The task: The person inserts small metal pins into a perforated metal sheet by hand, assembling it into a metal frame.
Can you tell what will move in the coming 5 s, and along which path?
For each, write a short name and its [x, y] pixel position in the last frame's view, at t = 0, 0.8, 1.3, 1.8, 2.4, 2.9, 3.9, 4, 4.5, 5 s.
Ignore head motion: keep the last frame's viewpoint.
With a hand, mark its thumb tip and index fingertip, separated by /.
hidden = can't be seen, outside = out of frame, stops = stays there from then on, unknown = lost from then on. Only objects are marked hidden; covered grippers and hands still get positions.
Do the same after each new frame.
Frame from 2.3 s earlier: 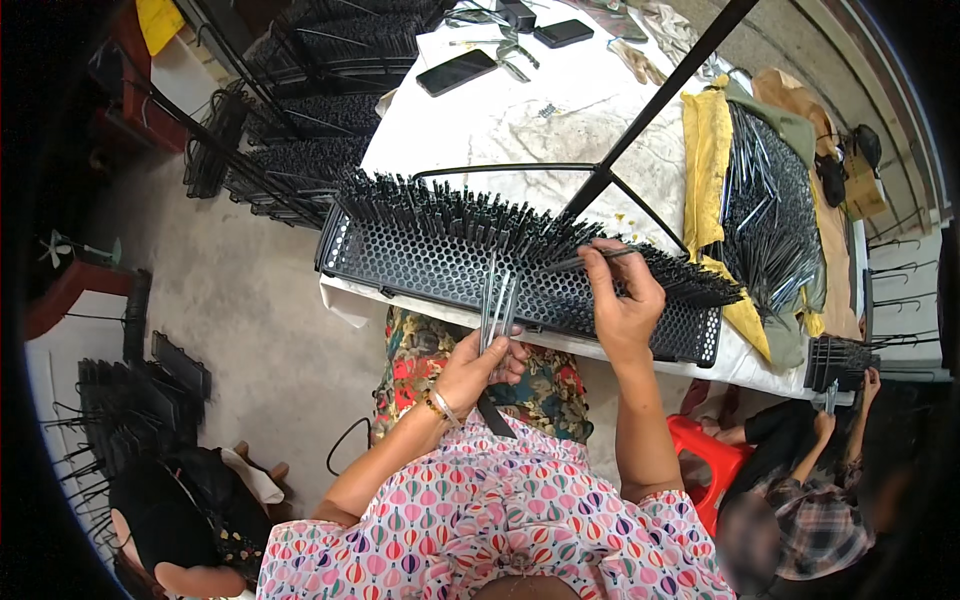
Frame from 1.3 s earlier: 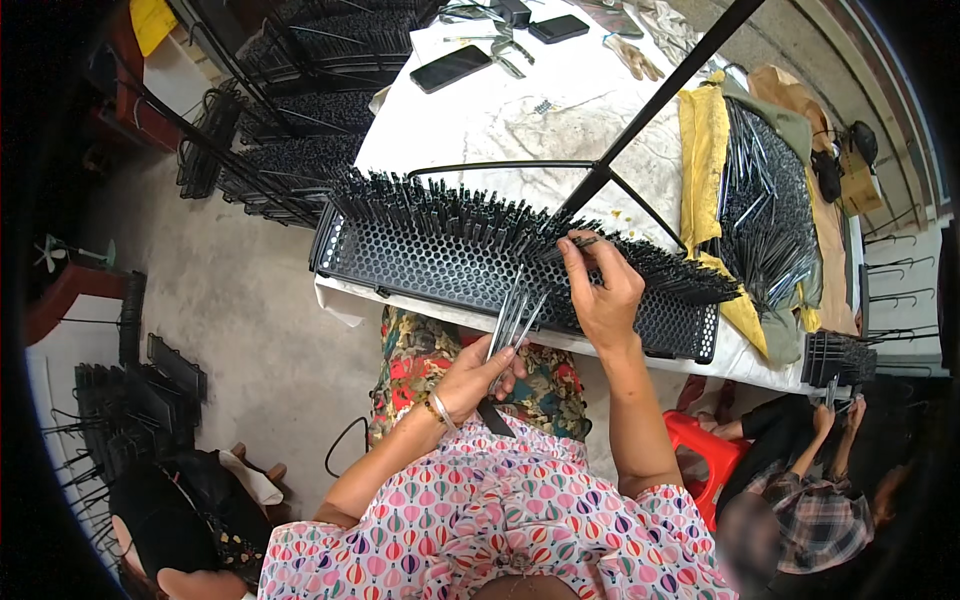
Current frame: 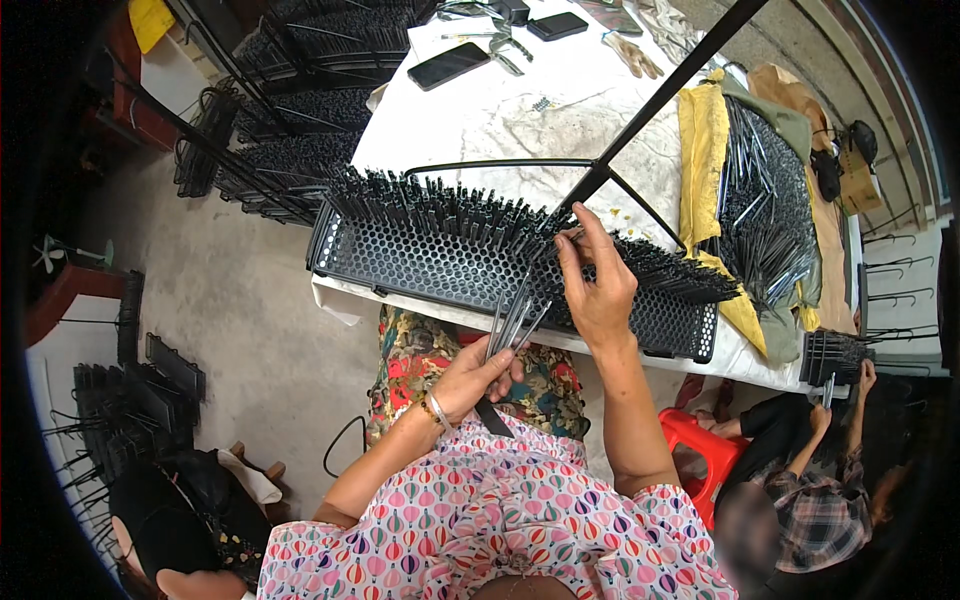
left hand: [509, 350]/[524, 347] [518, 348]/[528, 354] [516, 348]/[531, 348] [518, 348]/[532, 341] [523, 344]/[538, 342] [519, 350]/[536, 345] [505, 322]/[537, 332] [506, 319]/[540, 330] [524, 346]/[543, 341] unknown
right hand: [565, 242]/[578, 208] [599, 245]/[609, 229] [583, 244]/[594, 226] [566, 292]/[574, 276] [614, 253]/[622, 242] [598, 252]/[607, 242] [532, 377]/[528, 343] [524, 383]/[512, 354] [601, 308]/[610, 294] [609, 260]/[623, 245]

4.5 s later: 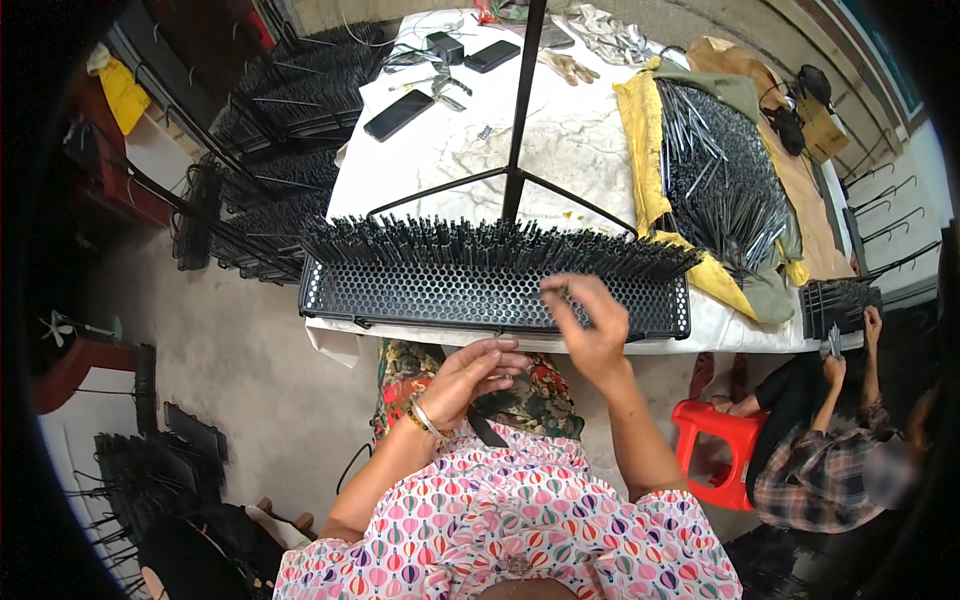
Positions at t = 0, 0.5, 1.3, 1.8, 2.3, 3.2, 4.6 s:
large bundle of metal pins: hidden hidden hidden hidden hidden [721, 225] [564, 278]
right hand: [551, 299]/[554, 283] [555, 255]/[564, 238] [548, 258]/[560, 225] [607, 252]/[613, 237] [696, 248]/[728, 226] [708, 228]/[721, 224] [548, 270]/[544, 275]

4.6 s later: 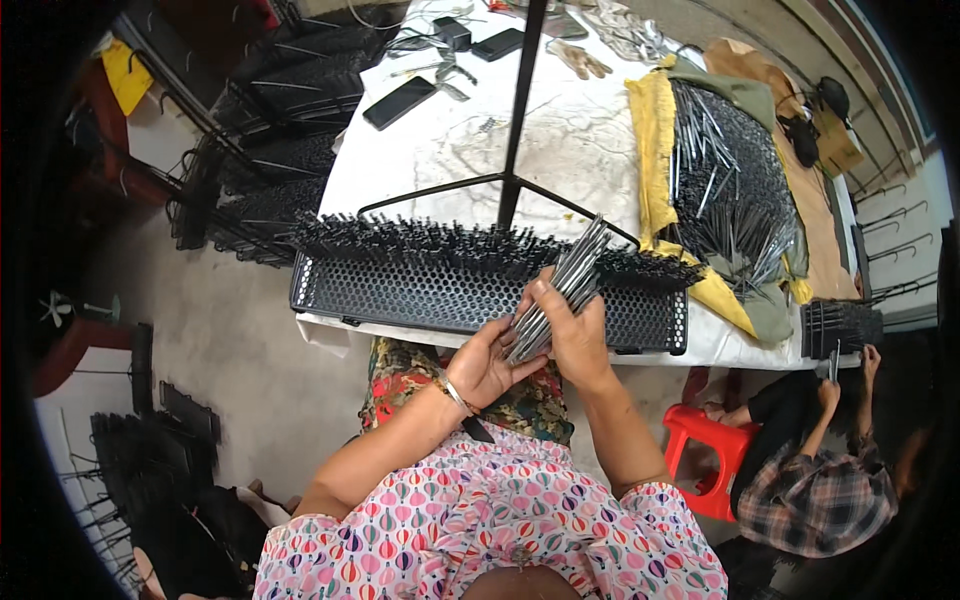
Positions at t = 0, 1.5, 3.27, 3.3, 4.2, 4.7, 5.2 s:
large bundle of metal pins: [558, 289] [504, 348] [484, 353] [484, 354] [448, 364] [453, 365] [494, 355]
left hand: [504, 313]/[533, 317] [517, 401]/[509, 400] [499, 362]/[506, 370] [500, 362]/[508, 370] [476, 381]/[468, 394] [480, 389]/[479, 389] [507, 374]/[517, 382]
right hand: [540, 285]/[536, 288] [476, 338]/[485, 333] [515, 372]/[511, 365] [514, 372]/[510, 366] [452, 350]/[428, 334] [431, 319]/[427, 287] [585, 265]/[620, 227]

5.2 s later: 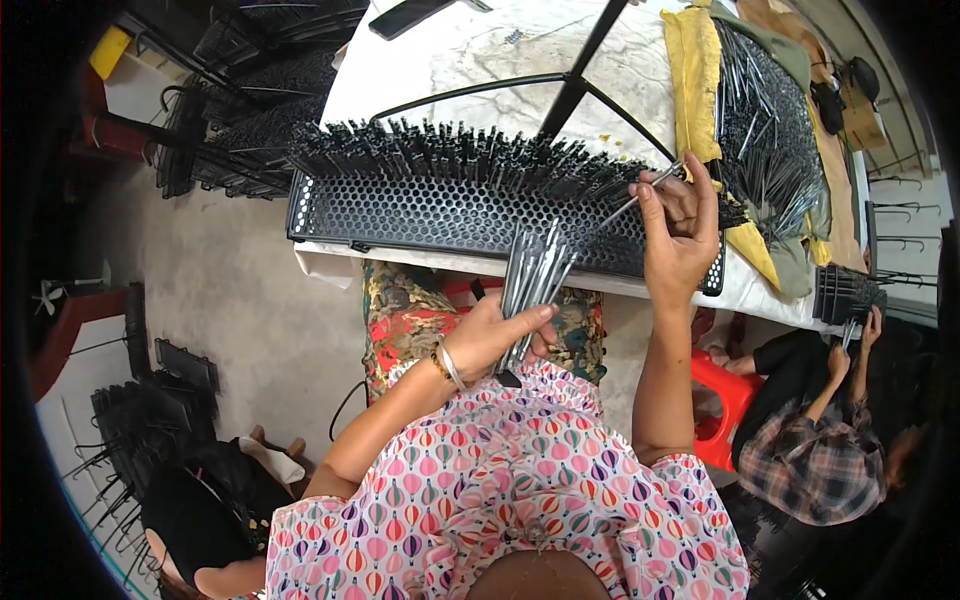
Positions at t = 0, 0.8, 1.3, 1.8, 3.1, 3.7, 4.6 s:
few thin metal pins: [638, 196] [619, 184] [626, 185] [607, 180] hidden hidden hidden
few thin metal pins: hidden hidden hidden hidden [570, 279] [573, 282] [613, 193]
right hand: [645, 191]/[684, 155] [624, 182]/[659, 159] [625, 189]/[659, 168] [615, 185]/[633, 166] [575, 253]/[575, 241] [577, 257]/[579, 252] [620, 194]/[636, 182]

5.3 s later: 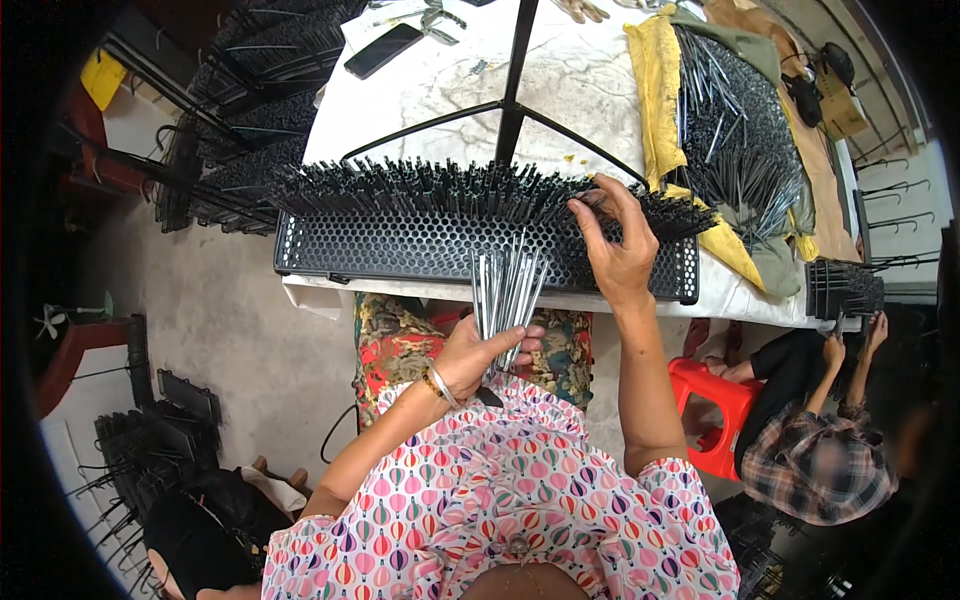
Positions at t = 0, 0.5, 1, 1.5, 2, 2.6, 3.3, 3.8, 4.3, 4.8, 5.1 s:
few thin metal pins: hidden hidden [582, 269] [599, 192] [588, 205] hidden hidden hidden hidden hidden hidden
few thin metal pins: hidden hidden hidden hidden hidden hidden hidden [628, 217] [612, 203] [607, 203] [605, 211]
right hand: [579, 205]/[597, 186] [586, 231]/[594, 216] [610, 234]/[606, 223] [617, 193]/[622, 178] [595, 213]/[602, 194] [588, 260]/[588, 246] [541, 362]/[531, 349] [650, 216]/[657, 202] [618, 203]/[627, 190] stops

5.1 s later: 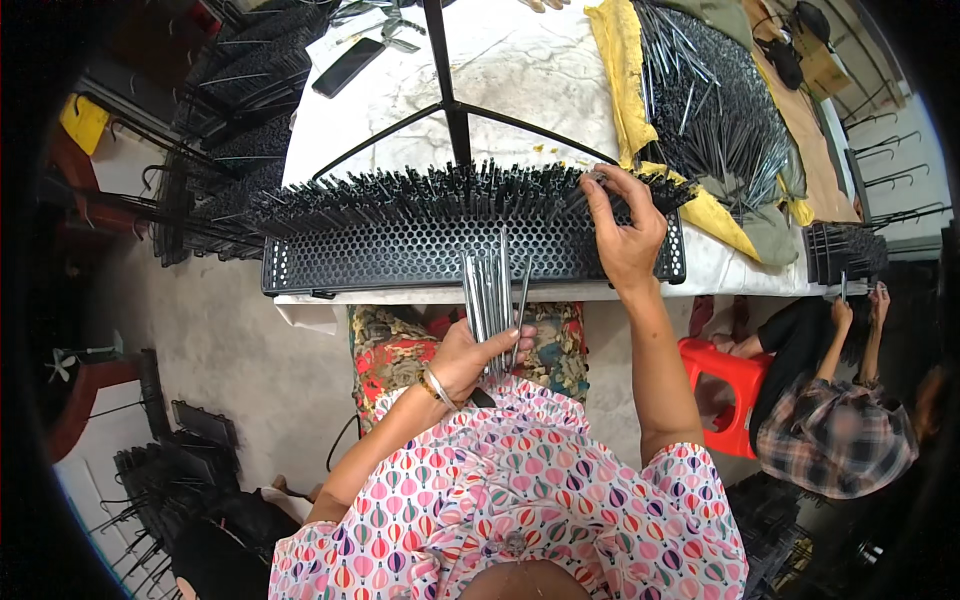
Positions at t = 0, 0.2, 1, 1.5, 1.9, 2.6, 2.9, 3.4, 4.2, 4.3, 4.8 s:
large bundle of metal pins: [492, 307] [489, 306] [491, 301] [490, 307] [490, 304] [489, 304] [499, 300] [505, 302] [511, 307] stops
few thin metal pins: hidden hidden hidden [538, 285] [524, 310] [562, 291] [606, 189] [594, 193] [589, 194] [585, 195] hidden
left hand: [514, 331]/[520, 319] [515, 330]/[520, 318] [517, 331]/[522, 325] [514, 334]/[521, 326] [507, 325]/[518, 321] [510, 330]/[520, 322] [517, 327]/[524, 321] [521, 329]/[529, 317] [525, 336]/[533, 324] [525, 336]/[534, 326] [531, 341]/[540, 327]
right hand: [588, 186]/[599, 169] [591, 186]/[604, 171] [573, 231]/[578, 212] [563, 245]/[567, 228] [526, 382]/[506, 375] [573, 269]/[571, 260] [616, 190]/[623, 174] [602, 190]/[612, 177] [596, 198]/[608, 168] [593, 200]/[602, 170] [561, 249]/[566, 219]

